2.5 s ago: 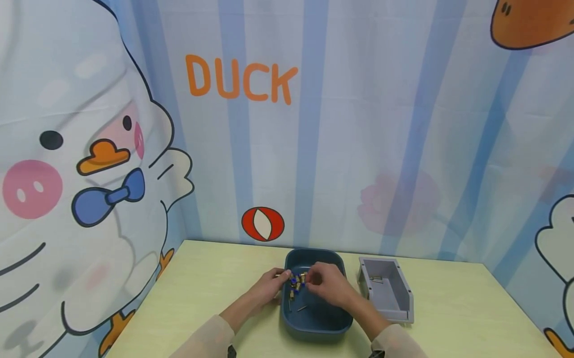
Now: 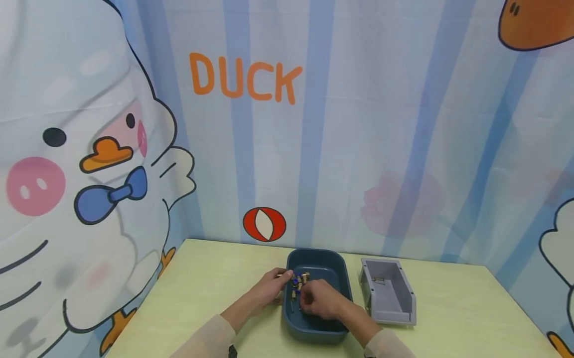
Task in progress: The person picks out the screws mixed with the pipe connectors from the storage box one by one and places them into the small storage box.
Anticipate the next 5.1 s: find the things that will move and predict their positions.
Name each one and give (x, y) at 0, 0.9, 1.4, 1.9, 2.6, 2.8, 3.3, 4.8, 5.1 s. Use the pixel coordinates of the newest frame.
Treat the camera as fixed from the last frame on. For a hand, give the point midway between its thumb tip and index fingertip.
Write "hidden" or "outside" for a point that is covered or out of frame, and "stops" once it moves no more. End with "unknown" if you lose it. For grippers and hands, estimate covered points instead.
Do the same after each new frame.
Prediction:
thin silver screw: hidden hidden (323, 284) (342, 276) (362, 268) hidden hidden hidden hidden
right hand: (302, 296) (306, 286) (321, 275) (337, 267) (356, 260) (360, 259) (370, 260) (365, 262) (356, 258)

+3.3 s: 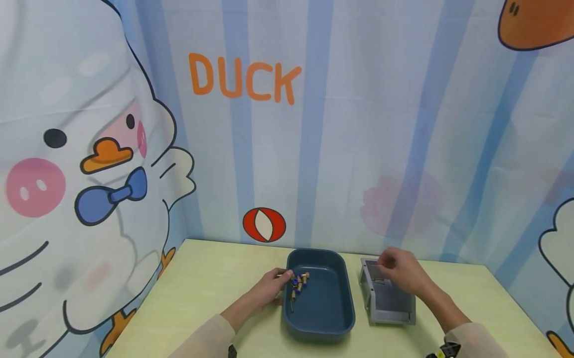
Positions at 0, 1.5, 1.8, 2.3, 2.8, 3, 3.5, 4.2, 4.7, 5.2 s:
right hand: (370, 260) (365, 261) (356, 257) (333, 262) (316, 266) (313, 267) (307, 270) (296, 275) (292, 282) (292, 289)

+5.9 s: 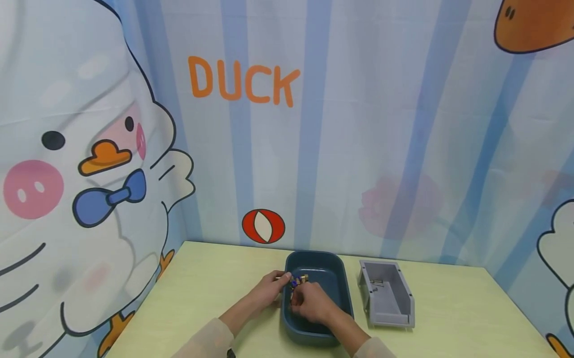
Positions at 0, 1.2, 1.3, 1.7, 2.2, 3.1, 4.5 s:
thin silver screw: hidden hidden hidden (314, 293) (327, 288) (351, 280) (380, 273)
right hand: (292, 298) (297, 296) (299, 295) (314, 285) (327, 281) (347, 272) (374, 268)

